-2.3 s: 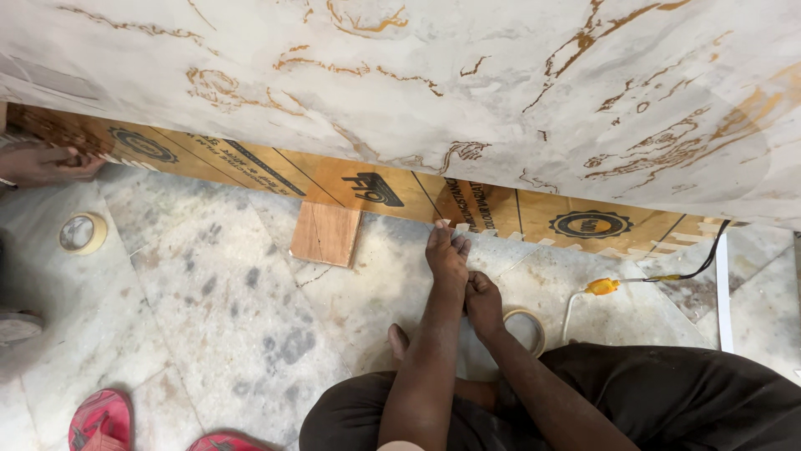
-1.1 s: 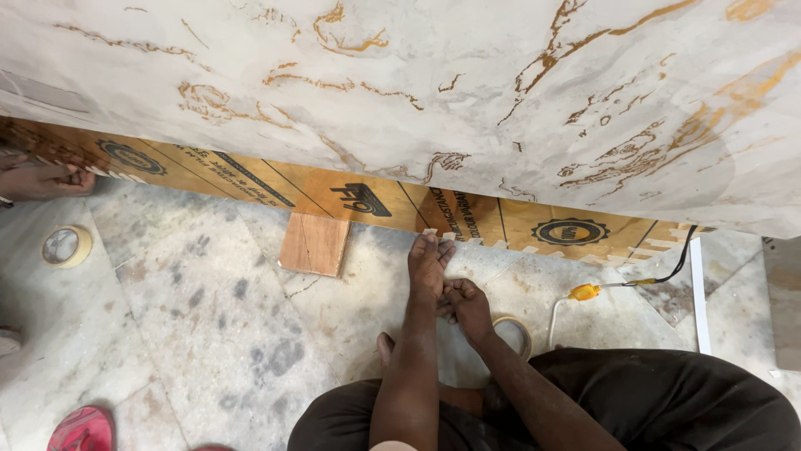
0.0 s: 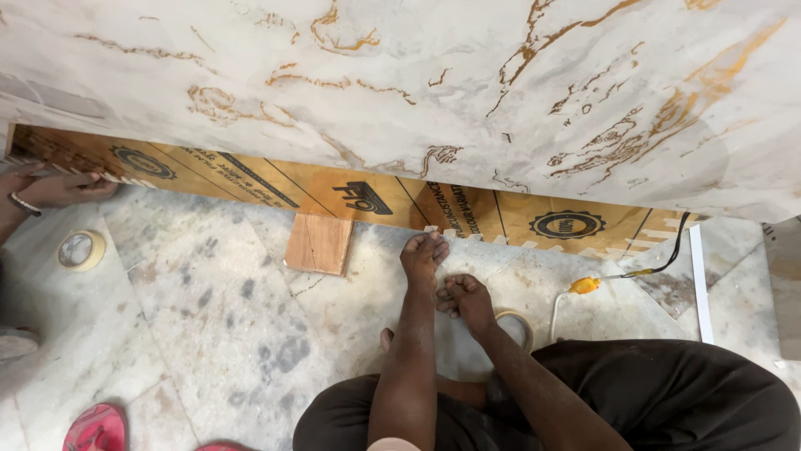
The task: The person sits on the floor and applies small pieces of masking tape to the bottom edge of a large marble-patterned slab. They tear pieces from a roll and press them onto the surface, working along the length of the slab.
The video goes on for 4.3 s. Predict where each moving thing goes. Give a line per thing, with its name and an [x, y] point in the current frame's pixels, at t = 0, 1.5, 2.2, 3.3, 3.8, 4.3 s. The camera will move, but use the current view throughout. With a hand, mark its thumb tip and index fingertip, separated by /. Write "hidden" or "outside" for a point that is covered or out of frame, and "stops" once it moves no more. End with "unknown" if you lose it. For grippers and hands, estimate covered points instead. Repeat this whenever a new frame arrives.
masking tape roll: [511, 332] [511, 332] [511, 332] [463, 274] [471, 263] [460, 291]
left hand: [435, 234]/[433, 237] [427, 230]/[429, 235] [500, 279]/[479, 279] [443, 269]/[442, 261] [458, 278]/[449, 286] [462, 287]/[457, 280]
right hand: [450, 283]/[445, 283] [450, 284]/[445, 285] [509, 278]/[519, 282] [476, 303]/[471, 291] [477, 296]/[476, 286] [470, 311]/[475, 297]

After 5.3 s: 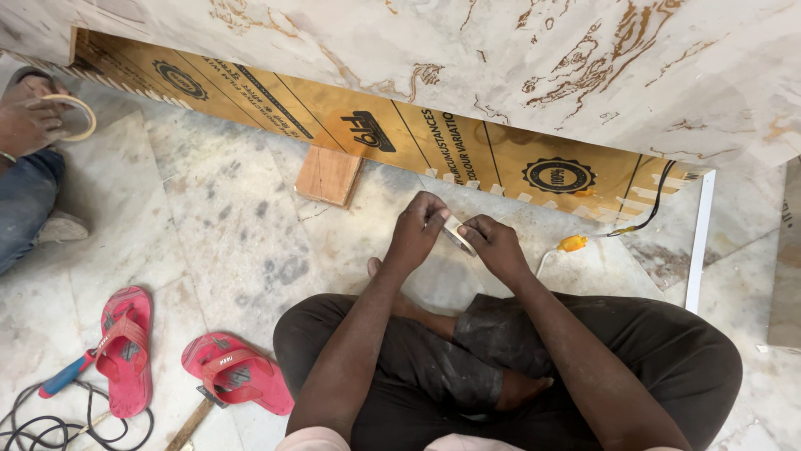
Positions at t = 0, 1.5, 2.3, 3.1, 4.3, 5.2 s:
masking tape roll: [457, 233] [463, 228] [476, 241] [470, 271] stops
small masking tape piece: hidden hidden hidden [437, 220] [400, 206] [410, 184]
left hand: [447, 214]/[440, 209] [450, 216]/[454, 210] [459, 232]/[469, 225] [428, 216]/[431, 206] [395, 195]/[394, 173] [399, 176]/[402, 169]
right hand: [460, 231]/[465, 232] [474, 228]/[474, 219] [479, 228]/[476, 223] [461, 236]/[465, 229] [409, 215]/[410, 214] [410, 189]/[408, 190]

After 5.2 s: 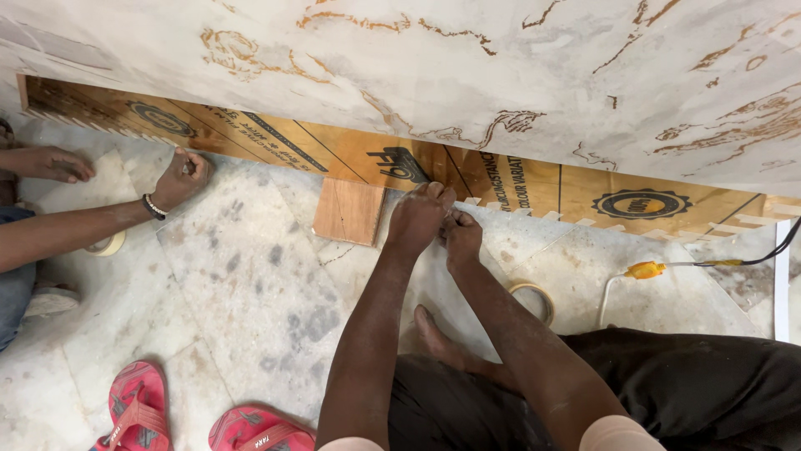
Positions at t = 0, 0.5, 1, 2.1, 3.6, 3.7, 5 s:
left hand: [439, 209]/[443, 201] [442, 203]/[445, 201] [447, 205]/[449, 199] [447, 193]/[429, 192] [446, 199]/[424, 210] [449, 196]/[426, 207] [434, 201]/[439, 203]

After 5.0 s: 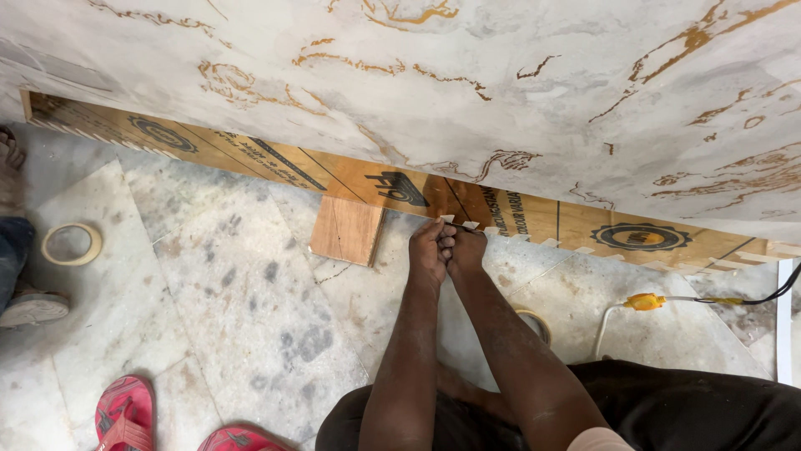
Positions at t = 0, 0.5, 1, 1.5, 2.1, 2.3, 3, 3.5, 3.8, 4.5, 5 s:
masking tape roll: [528, 328] [528, 328] [528, 328] [528, 328] [528, 328] [528, 328] [528, 328] [528, 328] [528, 328] [510, 306] [515, 283]
left hand: [439, 219]/[444, 221] [446, 225]/[442, 222] [451, 227]/[446, 216] [453, 227]/[447, 212] [442, 225]/[431, 206] [446, 226]/[440, 209] [453, 222]/[445, 212] [450, 212]/[444, 210] [426, 215]/[434, 224] [516, 305]/[498, 293] [527, 298]/[521, 295]
right hand: [450, 223]/[454, 223] [472, 240]/[468, 236] [464, 268]/[459, 264] [463, 270]/[459, 265] [464, 269]/[459, 264] [464, 268]/[458, 264] [463, 269]/[459, 265] [463, 269]/[459, 266] [468, 283]/[473, 280] [516, 340]/[513, 320] [520, 311]/[520, 304]

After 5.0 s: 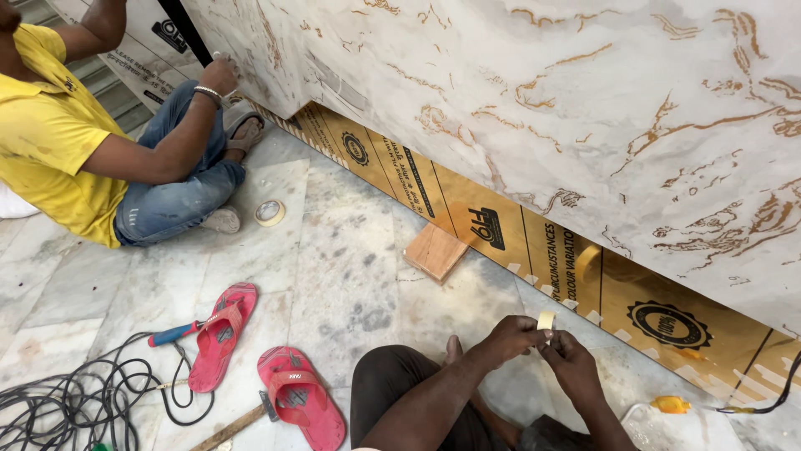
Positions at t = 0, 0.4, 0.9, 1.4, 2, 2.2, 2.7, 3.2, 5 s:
masking tape roll: [546, 327] [549, 326] [546, 332] [554, 332] [558, 329] [562, 335] [556, 327] [547, 333] [559, 332]
left hand: [550, 335]/[547, 338] [547, 344]/[557, 333] [552, 324]/[551, 335] [563, 352]/[567, 341] [559, 351]/[564, 336] [551, 350]/[559, 334] [556, 336]/[550, 314] [553, 247]/[527, 206] outside
right hand: [542, 345]/[544, 343] [544, 346]/[543, 337] [549, 339]/[548, 347] [562, 331]/[550, 345] [559, 334]/[553, 343] [573, 330]/[557, 337] [551, 342]/[549, 341] [546, 345]/[549, 350] [562, 333]/[560, 336]

